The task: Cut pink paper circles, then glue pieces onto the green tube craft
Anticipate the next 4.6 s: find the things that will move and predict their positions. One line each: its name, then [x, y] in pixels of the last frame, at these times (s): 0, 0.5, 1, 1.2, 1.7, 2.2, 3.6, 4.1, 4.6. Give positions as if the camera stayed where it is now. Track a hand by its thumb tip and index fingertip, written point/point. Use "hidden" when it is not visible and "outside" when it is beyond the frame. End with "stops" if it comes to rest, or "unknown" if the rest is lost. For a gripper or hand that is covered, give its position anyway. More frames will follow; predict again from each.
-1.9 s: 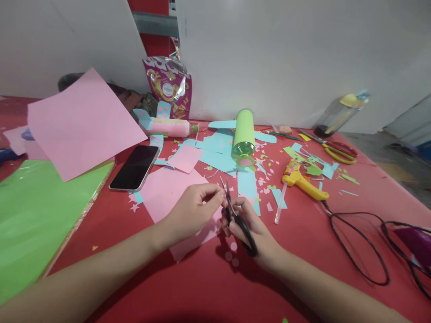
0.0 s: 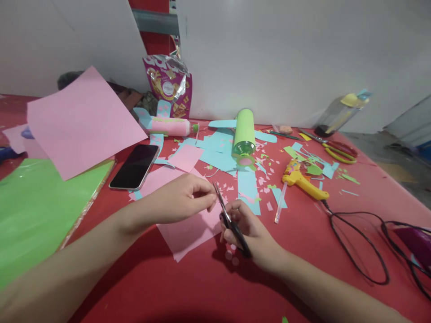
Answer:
black-handled scissors: [228, 218] [226, 219] [236, 212] [238, 208] [237, 206] [236, 210] stops
small pink paper piece: [215, 199] [211, 200] [214, 212] [218, 225] [225, 237] [227, 222] [225, 221] stops
left hand: [213, 199]/[202, 209] [209, 201]/[194, 210] [212, 210]/[203, 224] [212, 219]/[205, 233] [220, 238]/[218, 251] [221, 221]/[214, 232] [161, 159]/[145, 151] [161, 158]/[145, 141] [159, 160]/[146, 143]
right hand: [220, 231]/[226, 216] [217, 233]/[224, 215] [224, 221]/[233, 203] [222, 220]/[236, 201] [223, 221]/[235, 200] [223, 226]/[235, 202] [225, 222]/[233, 204] stops

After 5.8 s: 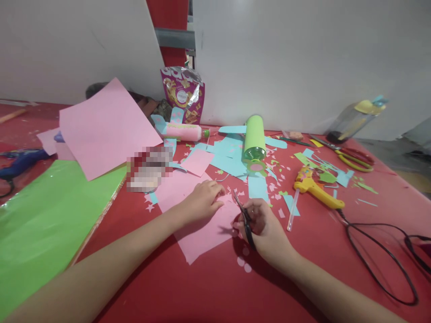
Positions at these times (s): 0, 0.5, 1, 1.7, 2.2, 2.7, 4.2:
black-handled scissors: [244, 214] [243, 215] [243, 216] [260, 206] [260, 205] [255, 207] [256, 208]
small pink paper piece: [235, 225] [235, 226] [235, 225] [245, 211] [241, 214] stops
left hand: [221, 200]/[224, 197] [219, 198]/[222, 197] [219, 198]/[225, 197] [232, 207]/[237, 209] [238, 214]/[241, 219] [240, 216]/[244, 220] [239, 215]/[239, 225]
right hand: [237, 224]/[244, 211] [236, 225]/[243, 211] [236, 225]/[243, 212] [246, 212]/[262, 198] [246, 212]/[262, 198] [243, 215]/[257, 199] [244, 217]/[257, 200]

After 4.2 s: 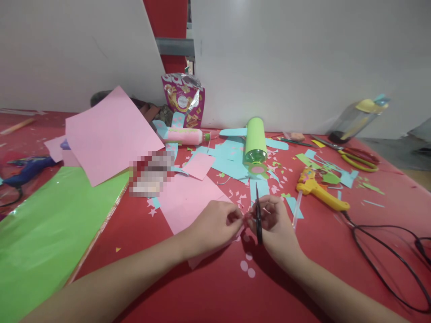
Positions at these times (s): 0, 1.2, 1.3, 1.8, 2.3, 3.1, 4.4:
black-handled scissors: [258, 212] [257, 214] [258, 215] [266, 210] [265, 210] [260, 214] [247, 216]
small pink paper piece: [245, 220] [245, 218] [245, 219] [245, 211] [244, 212] [246, 220] [230, 178]
left hand: [241, 219]/[241, 229] [247, 219]/[240, 228] [246, 220]/[238, 230] [241, 211]/[236, 218] [240, 214]/[231, 221] [248, 220]/[235, 230] [231, 181]/[220, 191]
right hand: [246, 221]/[259, 204] [243, 222]/[257, 206] [243, 222]/[256, 206] [251, 213]/[266, 200] [250, 216]/[264, 201] [246, 222]/[261, 205] [244, 225]/[245, 209]

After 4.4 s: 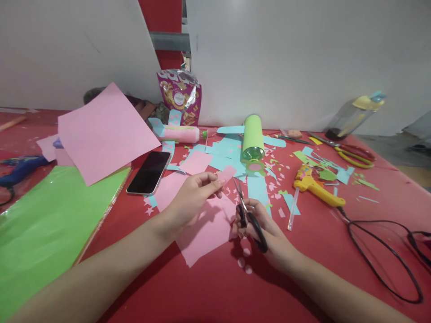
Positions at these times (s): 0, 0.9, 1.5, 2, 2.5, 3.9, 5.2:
black-handled scissors: [244, 213] [243, 215] [242, 215] [240, 216] [235, 226] [252, 212] [258, 210]
small pink paper piece: [226, 175] [235, 188] [236, 187] [233, 190] [220, 196] [230, 212] [243, 219]
left hand: [227, 179]/[217, 189] [236, 192]/[225, 203] [233, 191]/[226, 201] [230, 193]/[222, 200] [217, 201]/[211, 207] [230, 213]/[222, 220] [244, 219]/[238, 232]
right hand: [241, 222]/[242, 207] [243, 223]/[238, 210] [241, 223]/[238, 213] [237, 227]/[236, 217] [231, 238]/[234, 225] [241, 226]/[249, 208] [241, 220]/[255, 201]

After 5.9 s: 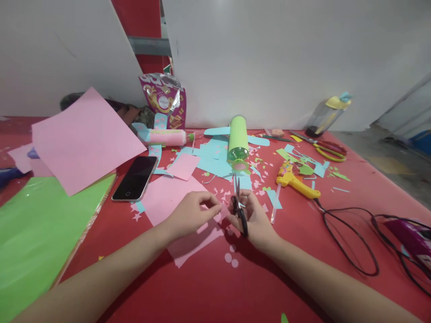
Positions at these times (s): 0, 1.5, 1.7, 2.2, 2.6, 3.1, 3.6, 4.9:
black-handled scissors: [238, 205] [244, 202] [241, 204] [241, 204] [239, 205] [229, 205] [224, 214] [227, 215]
small pink paper piece: [224, 210] [226, 212] [227, 215] [226, 215] [227, 214] [207, 178] [215, 190] [218, 193]
left hand: [221, 207]/[219, 216] [230, 210]/[220, 222] [230, 213]/[221, 225] [218, 215]/[225, 222] [229, 214]/[221, 228] [209, 180]/[204, 193] [214, 190]/[212, 203] [219, 193]/[214, 209]
right hand: [223, 219]/[236, 199] [227, 214]/[241, 195] [225, 216]/[238, 197] [227, 216]/[238, 197] [224, 218]/[237, 198] [223, 219]/[226, 202] [220, 226]/[219, 213] [227, 224]/[225, 220]

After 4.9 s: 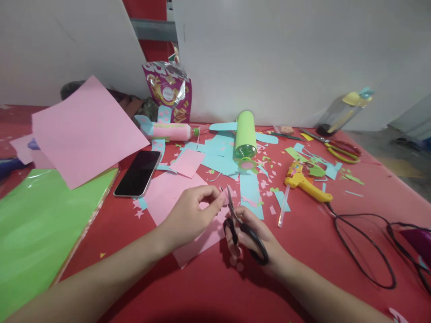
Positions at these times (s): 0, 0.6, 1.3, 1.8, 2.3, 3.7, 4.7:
small pink paper piece: [226, 196] [227, 198] [227, 197] [227, 198] [227, 199] [225, 204] [220, 206]
left hand: [226, 196]/[221, 212] [228, 197]/[220, 214] [227, 197]/[221, 215] [228, 198]/[222, 215] [229, 198]/[222, 216] [227, 203]/[219, 218] [222, 204]/[213, 216]
right hand: [236, 230]/[232, 224] [237, 231]/[229, 222] [236, 232]/[229, 224] [236, 232]/[229, 223] [235, 231]/[230, 223] [236, 235]/[229, 224] [228, 237]/[228, 223]

